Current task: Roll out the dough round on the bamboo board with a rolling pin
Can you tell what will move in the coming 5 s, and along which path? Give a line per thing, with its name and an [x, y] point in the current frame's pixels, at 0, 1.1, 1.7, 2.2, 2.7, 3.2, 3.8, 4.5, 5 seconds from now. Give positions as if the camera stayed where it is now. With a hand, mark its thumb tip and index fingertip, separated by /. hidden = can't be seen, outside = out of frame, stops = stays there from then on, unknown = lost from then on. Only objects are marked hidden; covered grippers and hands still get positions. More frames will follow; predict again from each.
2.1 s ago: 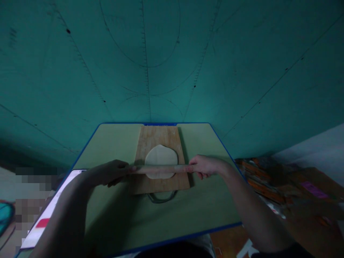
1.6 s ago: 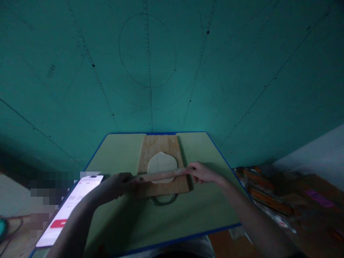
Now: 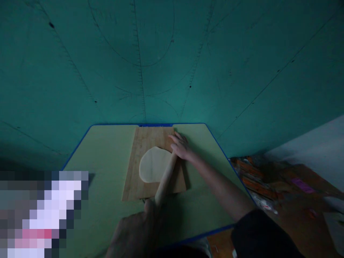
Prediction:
wooden rolling pin: [167, 176] [162, 176] [176, 182] [161, 175] [154, 161] [153, 170] [147, 173] [146, 169] [149, 169]
left hand: [150, 231]/[148, 214] [140, 215]/[150, 184] [154, 226]/[175, 196] [138, 195]/[150, 177] [133, 151]/[137, 149] [135, 215]/[150, 190] [155, 219]/[167, 199] [152, 219]/[162, 203] [158, 200]/[166, 189]
right hand: [171, 144]/[168, 136] [159, 144]/[159, 137] [181, 153]/[174, 146] [178, 153]/[170, 147] [172, 153]/[166, 148] [156, 145]/[154, 146] [133, 142]/[128, 141] [140, 140]/[132, 143] [140, 146]/[138, 141]

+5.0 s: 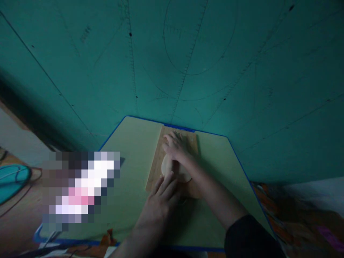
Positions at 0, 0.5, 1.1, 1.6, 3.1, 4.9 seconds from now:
wooden rolling pin: [169, 167] [159, 167] [174, 177] [171, 156] [177, 160] [170, 162]
left hand: [174, 198]/[183, 190] [151, 200]/[165, 191] [161, 187]/[161, 167] [157, 140]/[153, 141] [171, 143]/[167, 143] [162, 146]/[164, 143]
right hand: [164, 143]/[162, 138] [155, 142]/[153, 138] [190, 161]/[186, 151] [186, 136]/[183, 134] [188, 160]/[187, 153] unknown

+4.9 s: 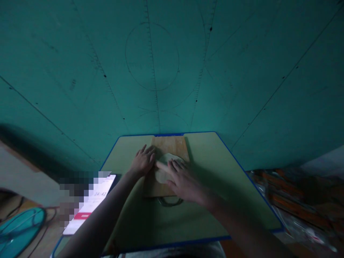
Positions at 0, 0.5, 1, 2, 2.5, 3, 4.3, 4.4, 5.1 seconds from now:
wooden rolling pin: [164, 168] [158, 172] [161, 176] [160, 173] [156, 181] [157, 185] [164, 192] [164, 190] [157, 183]
left hand: [153, 156]/[156, 153] [147, 161]/[150, 152] [152, 161]/[156, 154] [150, 172]/[146, 160] [147, 194]/[141, 174] [149, 211]/[141, 185] [154, 245]/[159, 213] [152, 240]/[159, 210] [146, 223]/[157, 200]

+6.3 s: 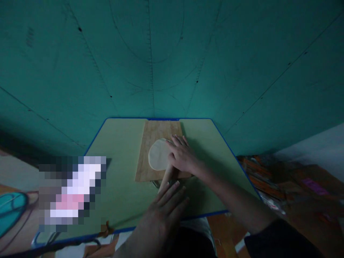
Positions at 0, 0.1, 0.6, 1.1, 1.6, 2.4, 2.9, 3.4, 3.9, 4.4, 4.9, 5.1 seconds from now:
wooden rolling pin: [168, 175] [166, 171] [163, 171] [168, 167] [158, 165] [163, 155] [160, 170] [166, 149] [172, 164] [177, 166] [186, 167] [186, 162]
left hand: [171, 212]/[189, 199] [162, 205]/[180, 190] [150, 204]/[169, 184] [155, 195]/[170, 180] [149, 173]/[143, 158] [152, 144]/[144, 136] [152, 176]/[145, 156] unknown
right hand: [168, 152]/[163, 141] [164, 150]/[160, 140] [159, 148]/[158, 136] [170, 150]/[167, 140] [165, 149]/[162, 138] [171, 143]/[172, 135] [169, 177]/[169, 158] [179, 135]/[178, 132] [185, 163]/[182, 155] [197, 161]/[195, 167] [200, 158]/[199, 161] [199, 150]/[198, 153]

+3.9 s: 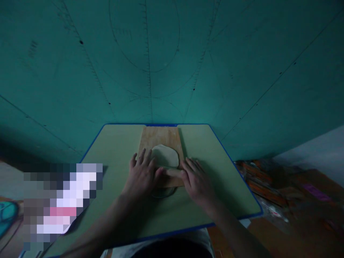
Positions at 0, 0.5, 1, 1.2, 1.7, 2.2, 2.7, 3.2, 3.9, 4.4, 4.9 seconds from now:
wooden rolling pin: [169, 172] [175, 174] [184, 174] [184, 169] [184, 167] [176, 168] [176, 157] [176, 167] [178, 163] [163, 171] [147, 168]
left hand: [160, 168]/[156, 158] [154, 161]/[152, 165] [177, 156]/[171, 156] [179, 149]/[174, 147] [178, 143]/[173, 144] [174, 158]/[168, 156] [173, 136]/[168, 139] [172, 156]/[166, 152] [174, 161]/[171, 154] [151, 200]/[166, 181] [132, 196]/[137, 174]
right hand: [182, 171]/[180, 162] [195, 168]/[193, 174] [198, 165]/[197, 169] [197, 157]/[196, 160] [194, 156]/[196, 159] [185, 158]/[184, 155] [185, 141]/[184, 138] [186, 158]/[184, 152] [189, 148]/[186, 147] [165, 147]/[162, 144] [142, 138]/[139, 138]

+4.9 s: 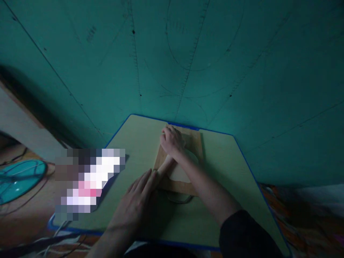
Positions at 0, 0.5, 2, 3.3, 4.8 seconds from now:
wooden rolling pin: [166, 167] [178, 176] [173, 161] [185, 152] [167, 158]
left hand: [148, 191]/[158, 171] [149, 188]/[171, 173] [167, 150]/[168, 142] [191, 136]/[191, 137] [177, 139]/[180, 135]
right hand: [165, 135]/[161, 135] [190, 162]/[185, 156] [175, 165]/[180, 149] [188, 165]/[181, 151] [152, 190]/[154, 175]

